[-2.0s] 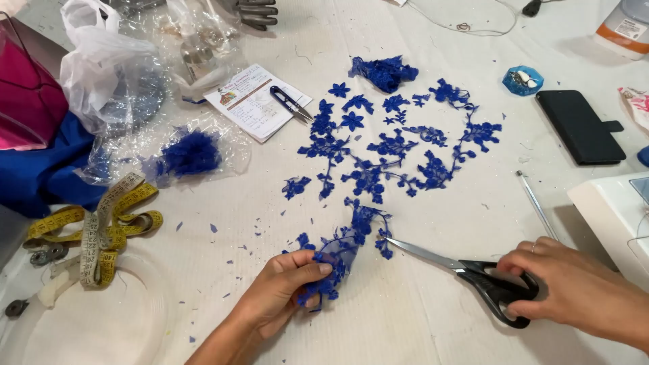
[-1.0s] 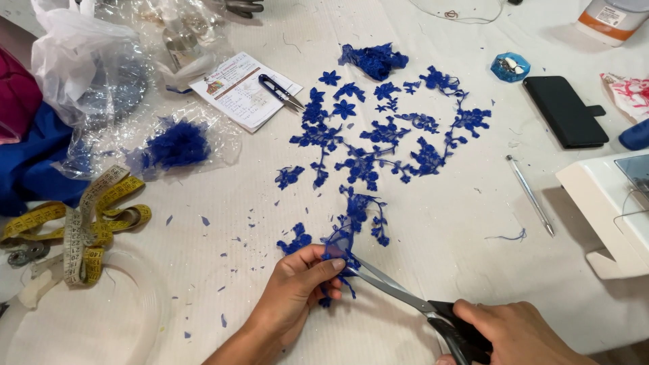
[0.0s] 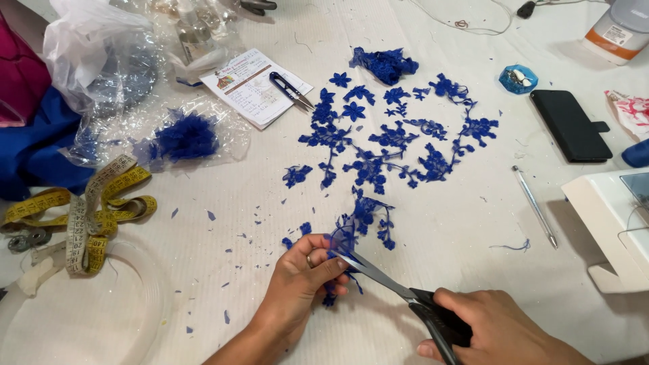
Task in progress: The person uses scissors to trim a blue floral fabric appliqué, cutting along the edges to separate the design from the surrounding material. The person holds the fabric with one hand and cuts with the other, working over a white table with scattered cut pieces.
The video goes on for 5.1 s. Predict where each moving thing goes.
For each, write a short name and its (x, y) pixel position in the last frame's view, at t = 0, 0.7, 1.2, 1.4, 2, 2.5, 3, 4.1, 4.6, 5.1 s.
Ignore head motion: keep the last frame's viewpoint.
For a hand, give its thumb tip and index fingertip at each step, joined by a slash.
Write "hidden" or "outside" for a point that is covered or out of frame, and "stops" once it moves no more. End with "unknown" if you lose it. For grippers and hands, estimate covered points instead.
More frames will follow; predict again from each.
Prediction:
large black-handled scissors: (416, 299) (409, 291) (384, 279) (381, 278) (377, 274) (380, 275) (381, 275) (383, 280) (378, 277) (377, 276)
blue floral lace appliqué on sheer mesh: (350, 239) (346, 242) (347, 242) (346, 242) (345, 242) (347, 241) (346, 243) (341, 246) stops
left hand: (346, 260)/(333, 249) (337, 250)/(331, 253) (342, 256)/(339, 257) (345, 255)/(340, 258) (345, 256)/(341, 259) (346, 258)/(337, 257) (348, 262)/(339, 259) (339, 259)/(338, 256) stops
right hand: (414, 348)/(438, 332) (443, 322)/(440, 335) (398, 326)/(402, 314) (392, 331)/(398, 313) (387, 324)/(398, 312) (388, 316)/(402, 312) (389, 311)/(402, 314) (393, 316)/(402, 318) (393, 319)/(410, 314) (392, 320)/(409, 313)

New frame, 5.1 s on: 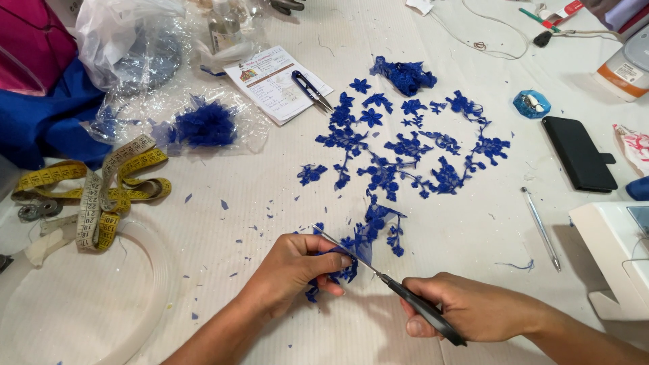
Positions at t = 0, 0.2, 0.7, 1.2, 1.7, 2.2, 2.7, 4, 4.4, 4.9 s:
large black-handled scissors: (386, 280) (385, 281) (384, 280) (381, 280) (381, 278) (381, 277) (380, 276) (377, 274) stops
blue floral lace appliqué on sheer mesh: (355, 249) (355, 250) (356, 249) (358, 246) (359, 244) (359, 243) (357, 244) (357, 244) (357, 243) (356, 234)
left hand: (350, 259)/(349, 260) (351, 262)/(349, 261) (351, 261)/(350, 258) (353, 261)/(346, 260) (352, 259)/(344, 258) (351, 258)/(343, 256) (346, 250)/(345, 252) (345, 249)/(342, 251) (345, 246)/(343, 250) (346, 252)/(343, 249)
right hand: (399, 325)/(415, 320) (397, 324)/(413, 322) (393, 321)/(407, 322) (389, 327)/(401, 322) (390, 320)/(401, 319) (390, 315)/(398, 318) (390, 323)/(402, 318) (382, 317)/(399, 313) (382, 318)/(395, 313) (382, 308)/(397, 310)

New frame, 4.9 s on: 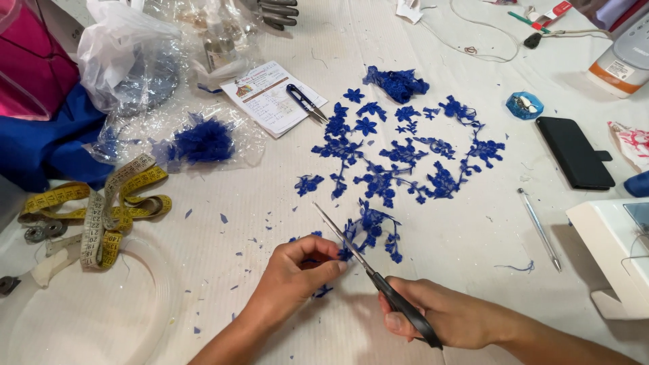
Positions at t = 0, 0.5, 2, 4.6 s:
large black-handled scissors: (376, 278) (374, 285) (373, 286) (429, 317)
blue floral lace appliqué on sheer mesh: (352, 243) (348, 251) (347, 253) (362, 260)
left hand: (343, 261)/(340, 258) (340, 261)/(342, 265) (340, 261)/(342, 263) (378, 219)/(362, 235)
right hand: (381, 316)/(395, 318) (376, 328)/(393, 322) (376, 331)/(393, 324) (457, 346)/outside

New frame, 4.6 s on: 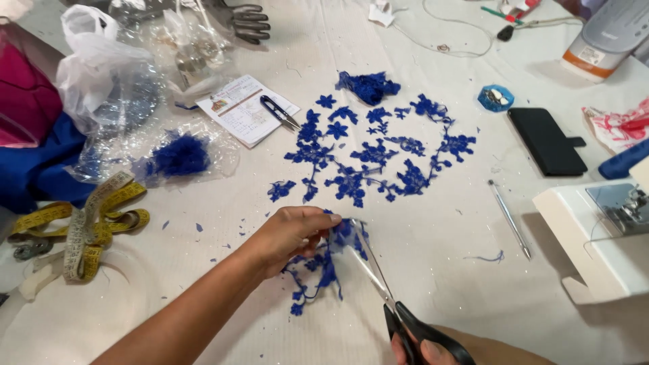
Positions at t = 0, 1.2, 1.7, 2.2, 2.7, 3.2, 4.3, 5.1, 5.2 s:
large black-handled scissors: (396, 310) (382, 192) (354, 244) (370, 269) (372, 276) (385, 279) (379, 274) stops
blue floral lace appliqué on sheer mesh: (324, 259) (318, 153) (304, 225) (303, 227) (306, 228) stops
left hand: (339, 219)/(323, 235) (298, 161)/(306, 96) (297, 232)/(283, 181) (288, 225)/(282, 188) (288, 231)/(283, 195) (289, 237)/(286, 207) (296, 238)/(286, 218) stops
right hand: (419, 337)/(400, 359) (401, 249)/(391, 239) (364, 287)/(373, 280) (368, 323)/(381, 297) (371, 335)/(394, 309) (387, 336)/(411, 312) (380, 317)/(407, 290) stops

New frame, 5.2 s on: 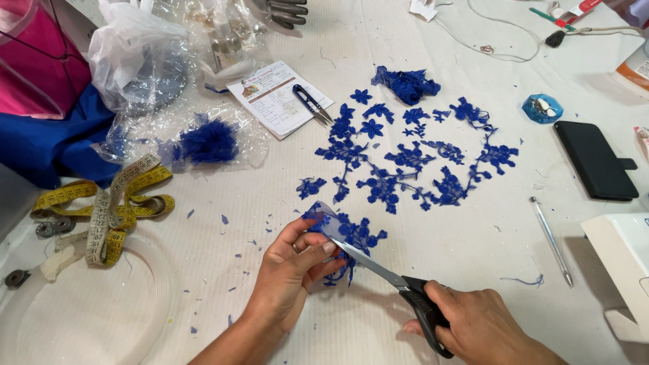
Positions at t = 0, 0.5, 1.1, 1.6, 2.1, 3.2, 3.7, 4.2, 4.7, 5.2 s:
large black-handled scissors: (406, 286) (402, 286) (405, 287) (405, 289) (406, 288) (407, 289) (407, 293) (405, 295) (406, 293) (441, 287)
left hand: (331, 243)/(319, 222) (335, 250)/(326, 227) (337, 249)/(329, 229) (318, 237)/(324, 227) (326, 237)/(328, 225) (328, 241)/(329, 233) (329, 241)/(329, 234) (330, 243)/(331, 234) (330, 243)/(331, 235) (313, 226)/(320, 231)
right hand: (405, 328)/(433, 306) (402, 332)/(429, 307) (403, 330)/(428, 309) (404, 333)/(429, 317) (404, 332)/(429, 314) (405, 331)/(432, 316) (407, 343)/(427, 325) (407, 339)/(425, 336) (409, 340)/(427, 333) (444, 334)/(446, 308)

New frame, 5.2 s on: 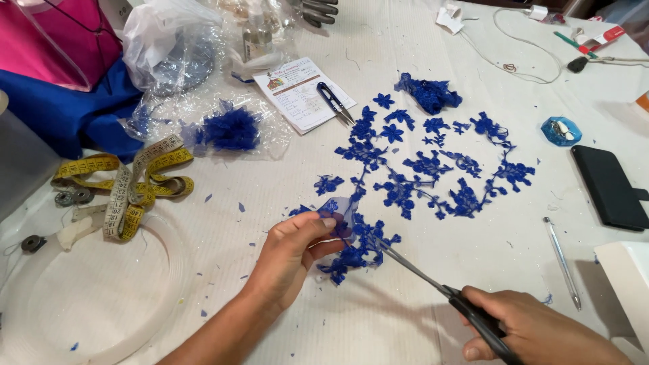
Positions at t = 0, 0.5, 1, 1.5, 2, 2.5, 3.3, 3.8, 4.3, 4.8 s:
large black-handled scissors: (450, 294) (432, 284) (425, 283) (425, 287) (424, 285) (425, 283) (428, 283) (419, 295) (405, 291) (385, 282)
left hand: (332, 221)/(338, 227) (343, 250)/(345, 210) (342, 259)/(346, 212) (341, 265)/(343, 215) (339, 270)/(347, 218) (341, 271)/(346, 219) (340, 271)/(347, 221) (343, 260)/(346, 212) (349, 256)/(348, 204) (351, 265)/(349, 204)
right hand: (452, 341)/(453, 316) (443, 331)/(450, 318) (436, 323)/(458, 318) (443, 330)/(462, 318) (442, 323)/(463, 312) (441, 322)/(464, 311) (440, 326)/(466, 309) (423, 325)/(425, 332) (408, 317)/(403, 317) (391, 318)/(399, 318)

